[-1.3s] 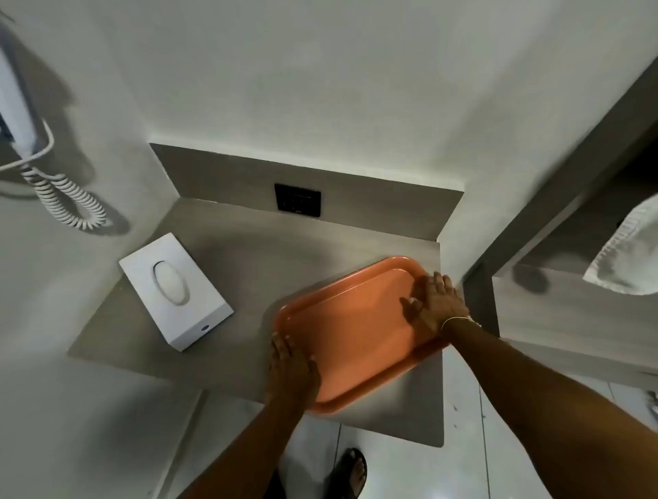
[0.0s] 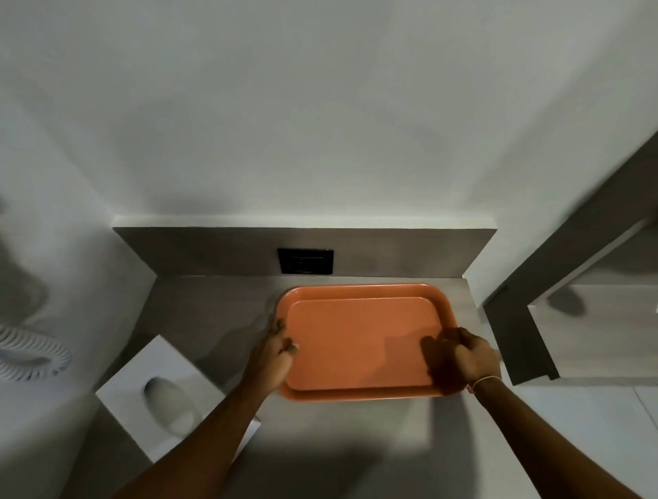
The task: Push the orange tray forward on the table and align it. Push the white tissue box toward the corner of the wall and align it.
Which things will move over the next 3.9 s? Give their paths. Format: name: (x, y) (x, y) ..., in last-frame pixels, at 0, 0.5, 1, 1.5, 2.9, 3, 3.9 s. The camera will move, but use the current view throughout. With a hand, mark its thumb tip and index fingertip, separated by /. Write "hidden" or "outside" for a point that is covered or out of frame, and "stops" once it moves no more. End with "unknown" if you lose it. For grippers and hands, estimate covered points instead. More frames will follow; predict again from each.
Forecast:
orange plastic tray: (367, 342) (369, 338) (367, 324) (372, 328) stops
white tissue box: (173, 405) (173, 405) (173, 405) (178, 412) (163, 329) (162, 330) (150, 321)
left hand: (296, 342)/(291, 320) (325, 423)/(308, 386) (319, 396)/(304, 358) (161, 445)/(127, 422) (135, 321)/(123, 312) (133, 332)/(126, 314) (144, 448)/(126, 428)
right hand: (445, 342)/(442, 342) (401, 418)/(414, 375) (396, 400)/(410, 362) (198, 409)/(188, 367) (177, 352)/(182, 317) (172, 350)/(181, 316) (195, 420)/(163, 382)

